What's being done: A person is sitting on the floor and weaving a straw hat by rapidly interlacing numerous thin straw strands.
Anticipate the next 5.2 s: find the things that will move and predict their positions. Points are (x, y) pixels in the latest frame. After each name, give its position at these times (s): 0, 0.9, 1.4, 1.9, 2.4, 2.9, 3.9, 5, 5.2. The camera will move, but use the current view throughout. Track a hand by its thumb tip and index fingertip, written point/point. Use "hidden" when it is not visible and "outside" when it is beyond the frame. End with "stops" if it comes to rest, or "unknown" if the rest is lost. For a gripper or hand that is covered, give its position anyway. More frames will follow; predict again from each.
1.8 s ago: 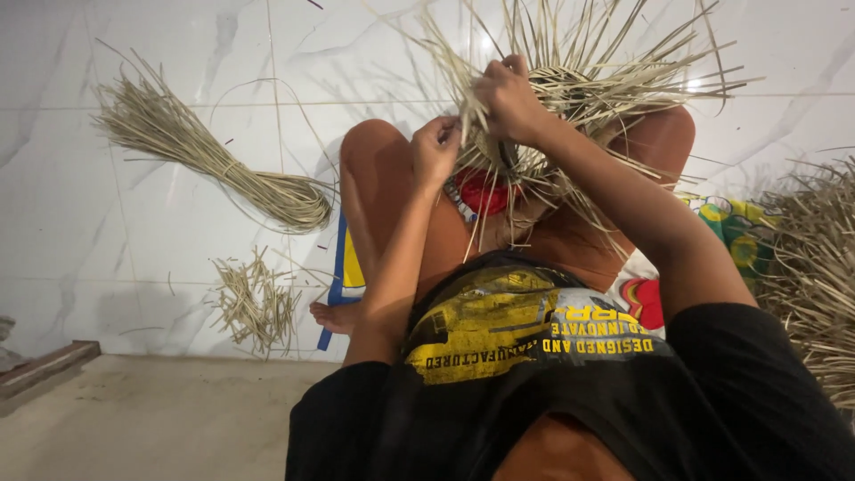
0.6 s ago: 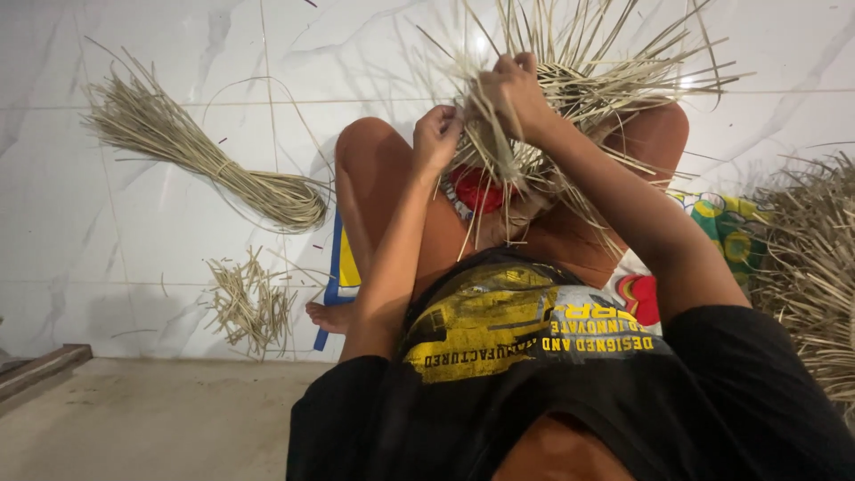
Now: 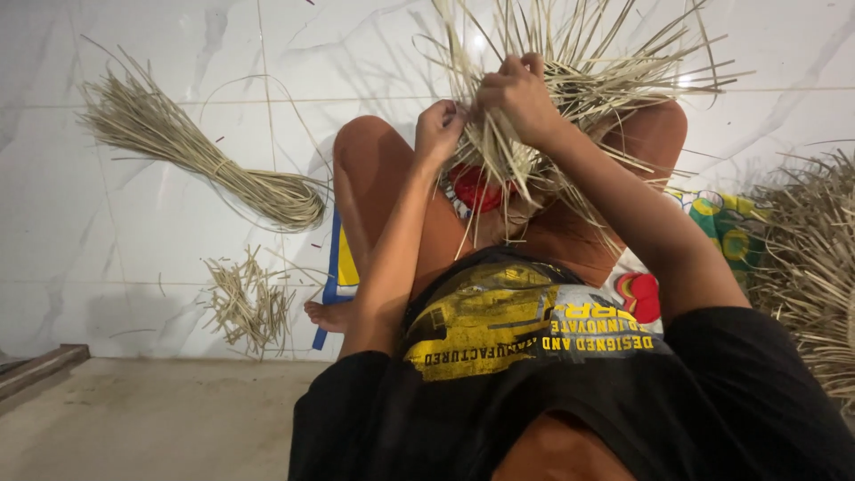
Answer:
left hand: (465, 115)/(466, 114) (475, 113)/(474, 110) (481, 110)/(479, 112) (479, 110)/(482, 109) (487, 111)/(486, 111) (490, 100)/(484, 113) (493, 107)/(487, 96) (495, 112)/(493, 102) (494, 109)/(492, 114)
right hand: (472, 103)/(478, 108) (481, 95)/(484, 90) (495, 95)/(488, 89) (493, 104)/(500, 105) (492, 91)/(498, 93) (499, 104)/(502, 102) (519, 121)/(518, 130) (565, 227)/(578, 238) (563, 265)/(574, 266)

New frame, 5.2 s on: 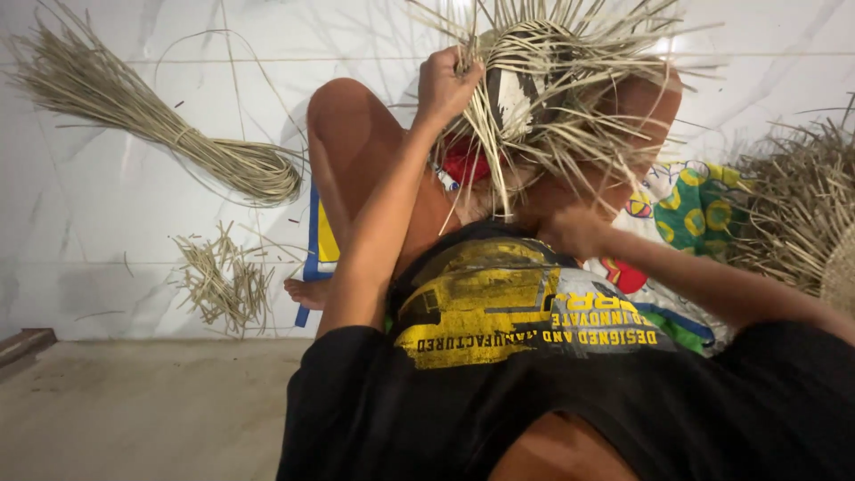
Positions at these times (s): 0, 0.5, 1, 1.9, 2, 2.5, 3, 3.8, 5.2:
partly woven straw hat with loose strands: (529, 80) (511, 79) (496, 75) (511, 79) (511, 79) (511, 78) (507, 70) (501, 75) (503, 77)
left hand: (479, 67)/(476, 72) (410, 30)/(432, 71) (370, 91)/(383, 95) (437, 84)/(437, 81) (435, 83)/(438, 81) (435, 81)/(437, 74) (437, 78)/(439, 76) (450, 67)/(449, 66) (463, 58)/(458, 67)
right hand: (548, 235)/(560, 236) (527, 32)/(492, 7) (456, 59)/(454, 63) (458, 63)/(464, 62) (458, 55)/(467, 54) (458, 77)/(446, 73) (438, 56)/(446, 51) (447, 60)/(451, 66) (456, 57)/(451, 57)

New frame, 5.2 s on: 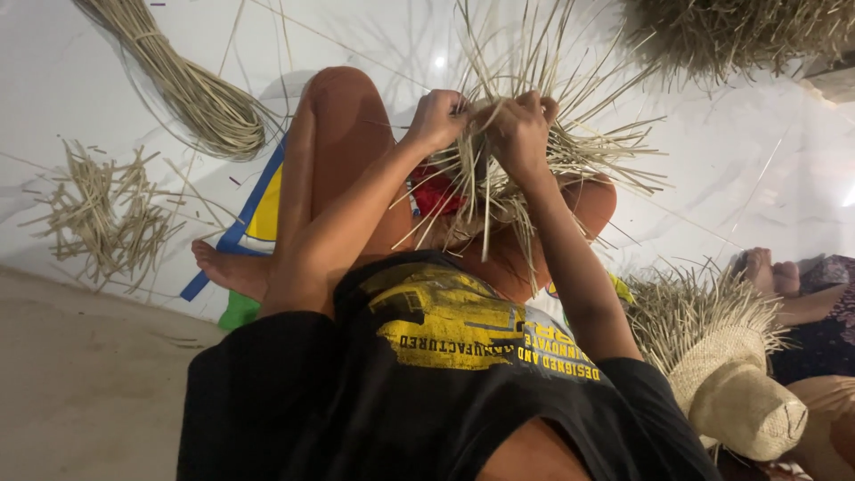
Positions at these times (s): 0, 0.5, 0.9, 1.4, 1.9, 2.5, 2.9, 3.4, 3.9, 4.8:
partly woven straw hat with loose strands: (510, 144) (512, 143) (511, 144) (512, 154) (513, 162) (515, 160) (508, 158) (530, 151) (503, 147) (512, 153)
left hand: (476, 115)/(467, 120) (473, 116)/(468, 116) (476, 116)/(475, 114) (473, 121)/(471, 119) (473, 129)/(467, 135) (467, 129)/(466, 131) (466, 87)/(438, 120) (428, 164)/(446, 143) (346, 99)/(356, 104) (489, 122)/(464, 119)
right hand: (481, 111)/(478, 109) (484, 115)/(479, 121) (487, 101)/(497, 104) (489, 209)/(481, 204) (471, 246)/(474, 243) (479, 247)/(482, 248) (667, 194)/(647, 169) (448, 147)/(448, 137) (687, 98)/(723, 53) (477, 156)/(460, 126)

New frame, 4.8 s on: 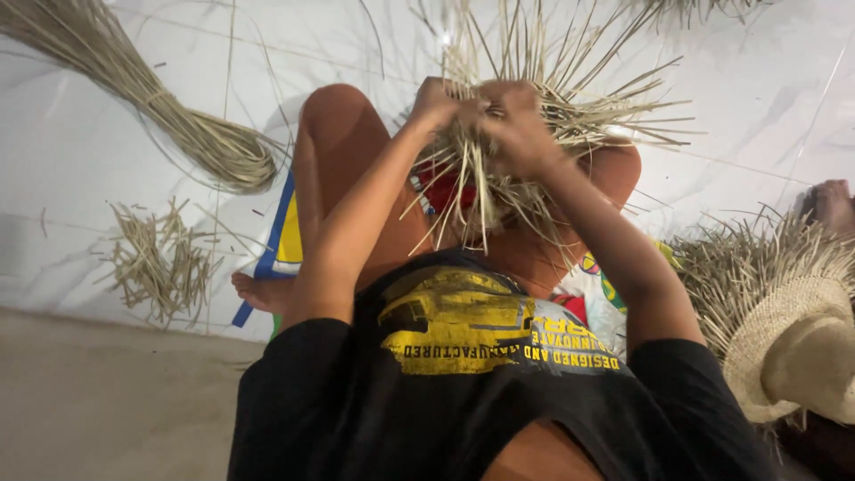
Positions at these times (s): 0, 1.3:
left hand: (487, 102)/(461, 105) (448, 104)/(458, 96)
right hand: (476, 142)/(451, 116) (459, 84)/(460, 77)

